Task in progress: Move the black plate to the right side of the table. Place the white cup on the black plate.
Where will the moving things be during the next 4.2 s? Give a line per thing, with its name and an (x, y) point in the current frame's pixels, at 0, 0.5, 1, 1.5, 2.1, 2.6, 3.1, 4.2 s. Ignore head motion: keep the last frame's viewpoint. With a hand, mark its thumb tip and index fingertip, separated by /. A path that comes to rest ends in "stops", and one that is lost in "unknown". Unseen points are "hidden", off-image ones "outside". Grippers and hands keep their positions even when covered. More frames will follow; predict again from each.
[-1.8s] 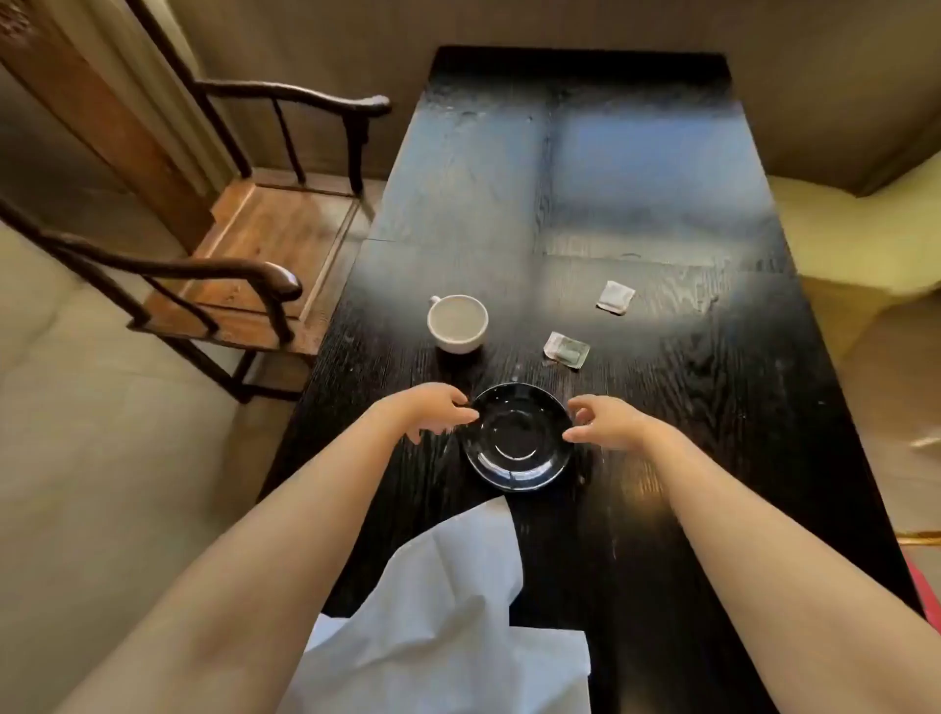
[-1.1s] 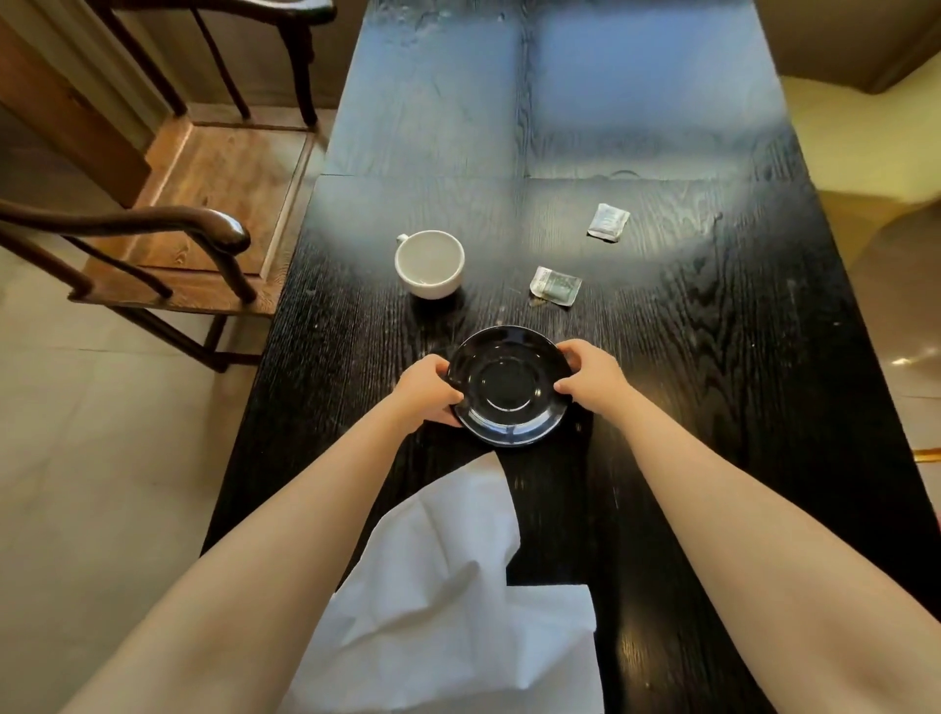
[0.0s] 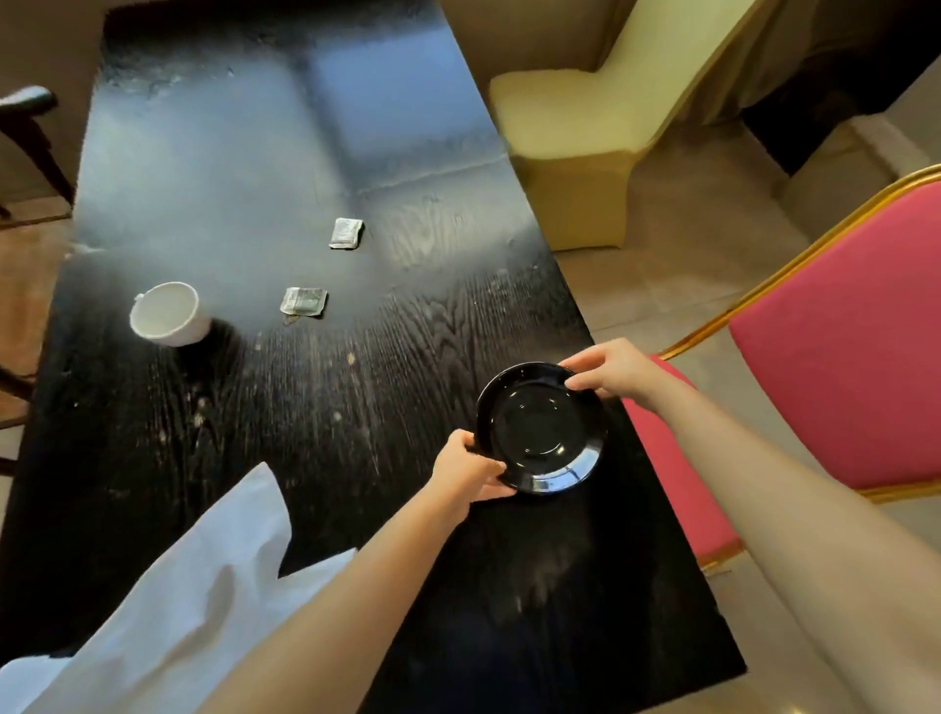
black plate: (541, 427) (571, 451) (572, 451) (567, 472) stops
white cup: (171, 314) (171, 314) (171, 314) (171, 314) (171, 314) (171, 313) (166, 303) (543, 407)
left hand: (501, 469)/(490, 445) (564, 514)/(547, 501) (519, 463)/(506, 472) (335, 402)/(333, 405) (169, 370)/(176, 372) (179, 346)/(148, 308) (178, 337)/(145, 300) (538, 454)/(518, 392)
right hand: (573, 390)/(556, 372) (567, 400)/(555, 390) (552, 395)/(541, 387) (440, 376)/(428, 357) (262, 328)/(262, 311) (195, 339)/(177, 293) (188, 332)/(168, 283) (554, 456)/(557, 378)

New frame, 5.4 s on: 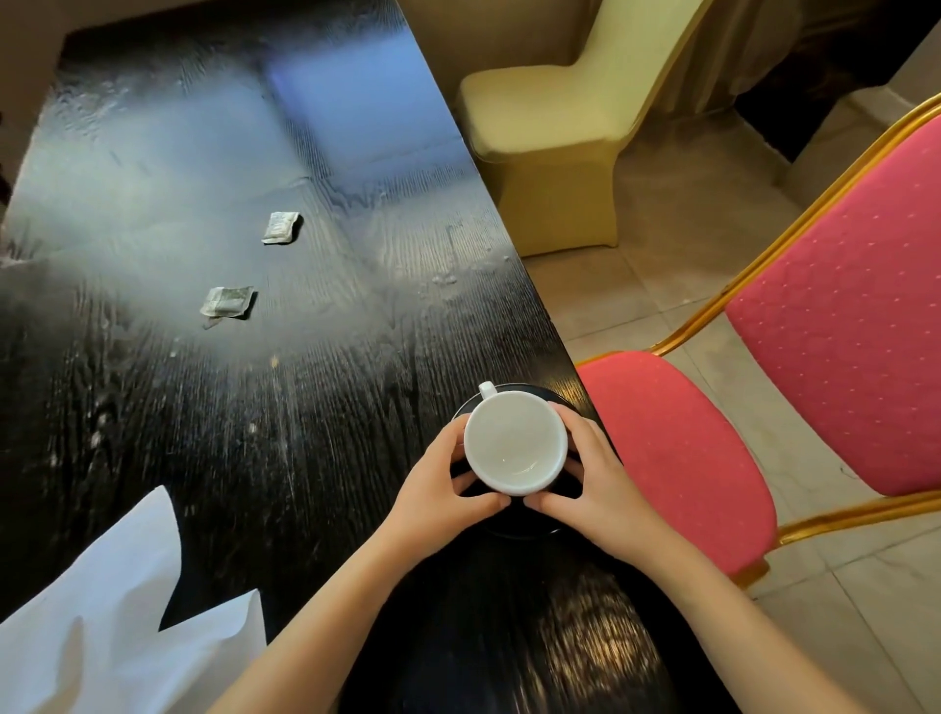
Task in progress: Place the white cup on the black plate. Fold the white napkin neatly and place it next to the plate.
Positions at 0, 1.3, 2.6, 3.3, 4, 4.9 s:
white cup: (515, 442) (547, 425) stops
white cloth napkin: (103, 626) (75, 708) outside outside (129, 632) (205, 522)
left hand: (509, 496)/(492, 414) outside outside outside outside outside
right hand: (522, 499)/(537, 402) (117, 586)/(149, 530) outside outside outside (291, 373)/(317, 390)

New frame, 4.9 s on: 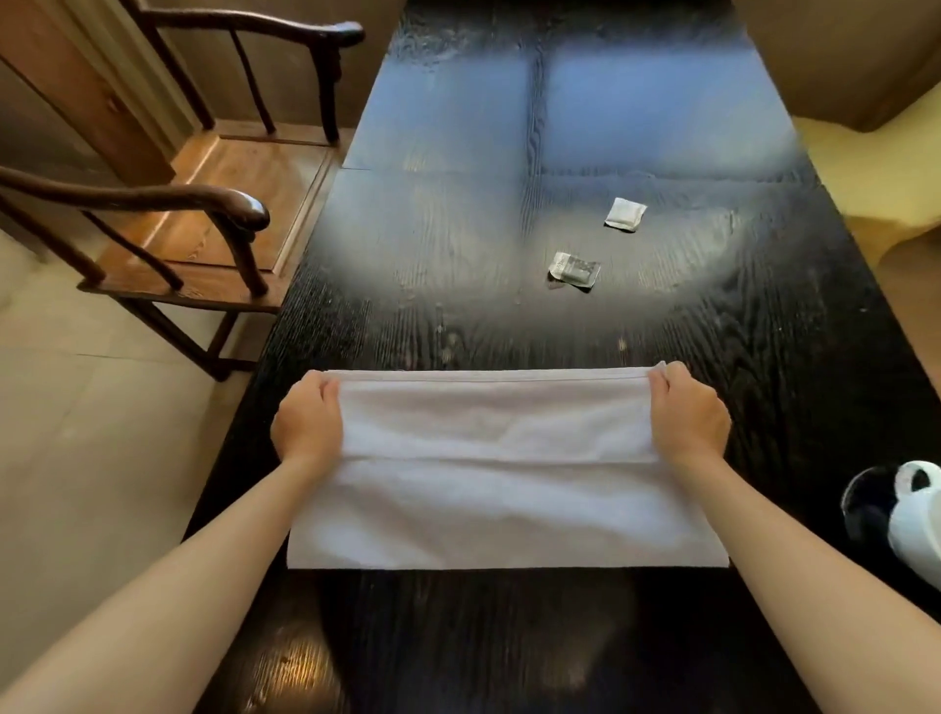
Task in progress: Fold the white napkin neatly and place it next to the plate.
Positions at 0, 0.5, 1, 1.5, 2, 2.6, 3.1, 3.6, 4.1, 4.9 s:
white cloth napkin: (503, 468) (501, 452) (499, 450) (504, 444) (500, 440) (503, 439) (502, 440) (501, 443) (500, 442) (508, 434)
left hand: (326, 377)/(329, 395) (335, 361)/(323, 372) (334, 356)/(316, 363) (421, 415)/(409, 374) (402, 410)/(373, 371) (381, 444)/(362, 398) (375, 440)/(362, 398) (365, 529)/(391, 479) (311, 520)/(338, 490) (311, 421)/(324, 432)
right hand: (663, 366)/(669, 391) (658, 354)/(670, 373) (665, 352)/(679, 369) (445, 414)/(451, 371) (562, 394)/(581, 354) (572, 394)/(595, 356) (473, 472)/(482, 416) (615, 515)/(599, 451) (673, 535)/(650, 511) (700, 388)/(691, 421)

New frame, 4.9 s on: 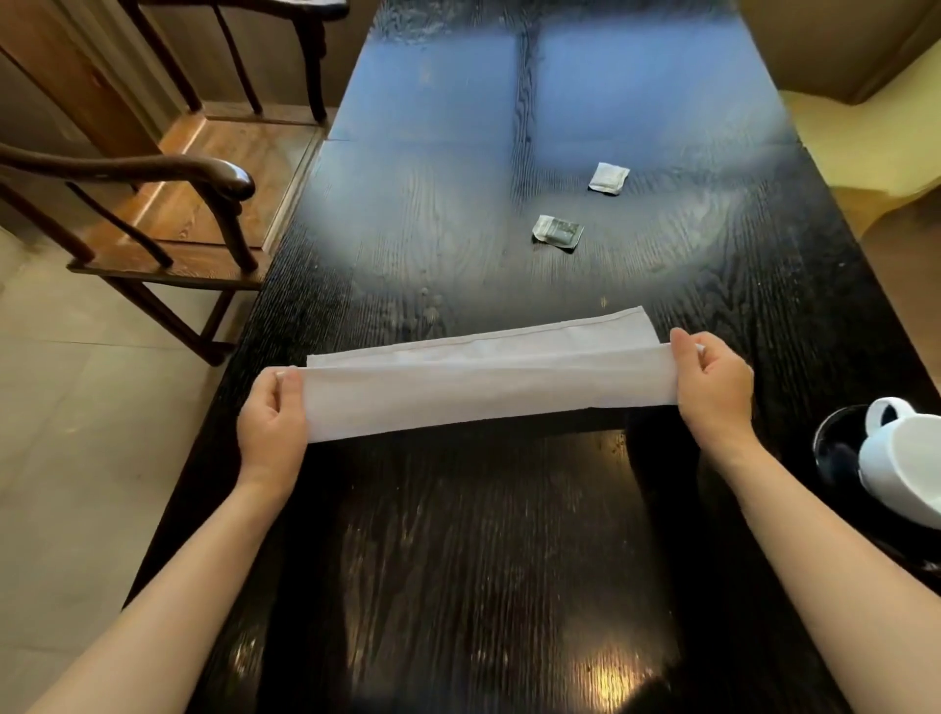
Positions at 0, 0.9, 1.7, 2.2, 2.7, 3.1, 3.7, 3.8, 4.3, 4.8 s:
white cloth napkin: (488, 380) (481, 379) (488, 377) (489, 378) (491, 377) (488, 377) (489, 379) (488, 378) (492, 359) (495, 406)
left hand: (294, 372)/(308, 383) (307, 356)/(304, 373) (351, 350)/(330, 323) (412, 380)/(387, 338) (403, 402)/(387, 345) (387, 442)/(397, 379) (378, 448)/(382, 385) (378, 436)/(381, 385) (307, 377)/(316, 377) (307, 387)/(309, 417)
right hand: (677, 332)/(669, 366) (632, 302)/(648, 324) (543, 304)/(547, 281) (487, 366)/(483, 327) (577, 353)/(576, 305) (608, 403)/(589, 340) (667, 386)/(633, 357) (670, 386)/(634, 357) (680, 306)/(668, 310) (660, 339)/(667, 347)

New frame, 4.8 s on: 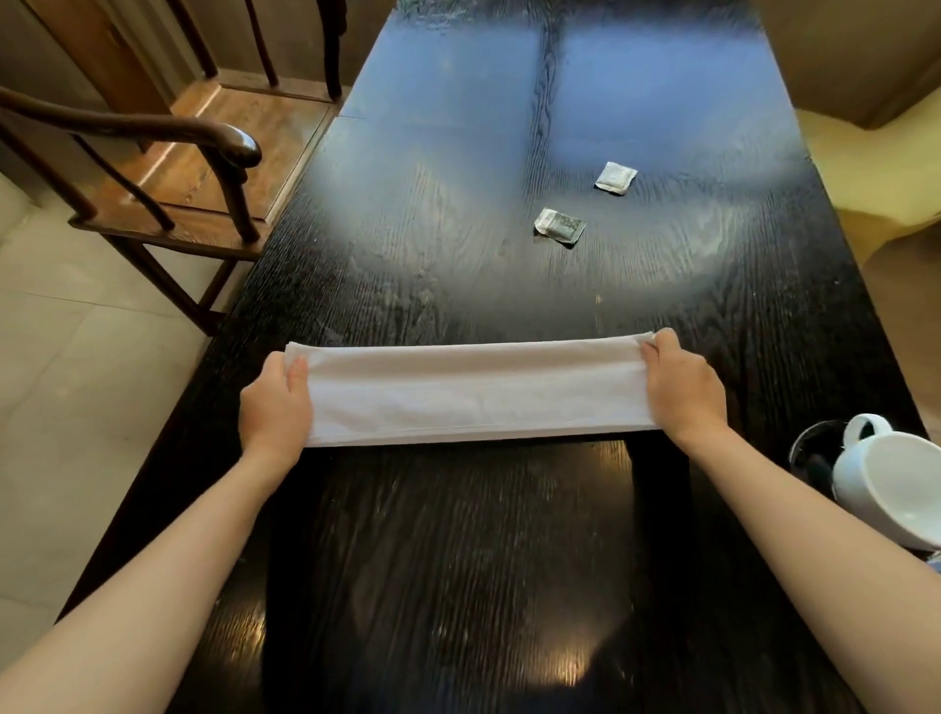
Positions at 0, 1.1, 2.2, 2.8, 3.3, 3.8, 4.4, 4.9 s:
white cloth napkin: (479, 392) (480, 397) (431, 404) (433, 405) (435, 402) (432, 400) (483, 397) (488, 410)
left hand: (295, 356)/(294, 386) (468, 405)/(457, 357) (501, 414)/(492, 365) (501, 417)/(492, 367) (364, 401)/(323, 364) (305, 385)/(307, 383) (478, 385)/(451, 354) (475, 414)/(470, 370)
right hand: (650, 339)/(656, 349) (586, 379)/(598, 337) (518, 387)/(514, 341) (517, 374)/(533, 327) (509, 399)/(509, 346) (510, 397)/(510, 345) (509, 399)/(511, 346) (508, 421)/(528, 367)

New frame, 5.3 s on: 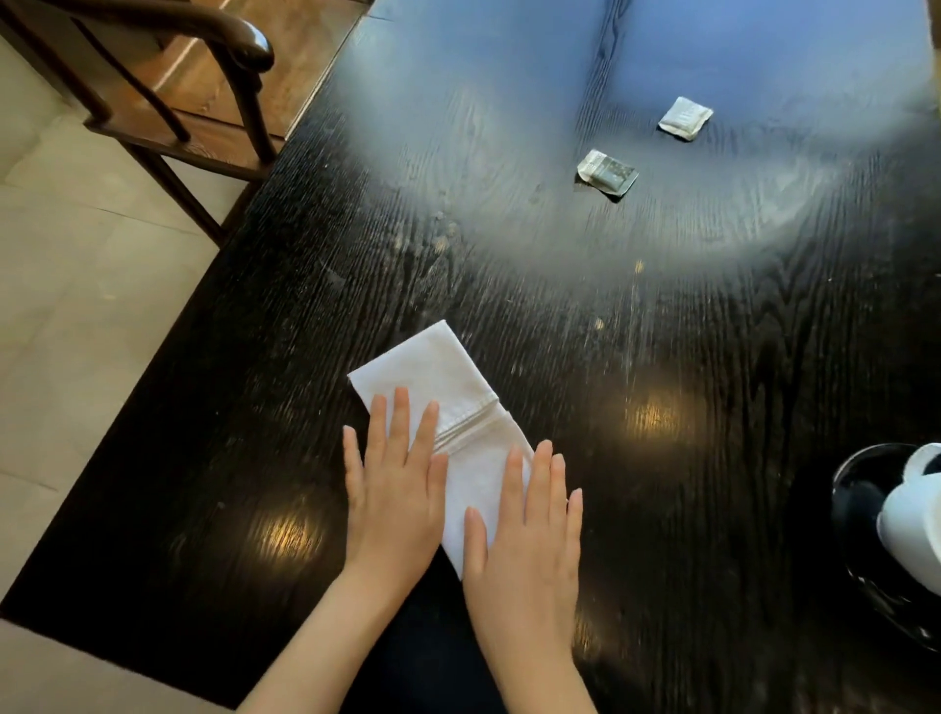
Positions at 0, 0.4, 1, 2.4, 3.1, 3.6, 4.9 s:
white cloth napkin: (463, 434) (450, 444) (456, 450) (479, 488) (473, 476) (480, 486) (468, 482)
left hand: (440, 450)/(428, 397) (422, 424)/(402, 375) (396, 388)/(357, 338) (454, 517)/(480, 478) (487, 563)/(483, 492) (480, 499)/(472, 432) (447, 415)/(448, 435)
right hand: (474, 524)/(524, 466) (489, 389)/(507, 330) (447, 395)/(455, 333) (522, 392)/(495, 419) (510, 458)/(504, 402) (513, 474)/(514, 412) (529, 435)/(513, 468)

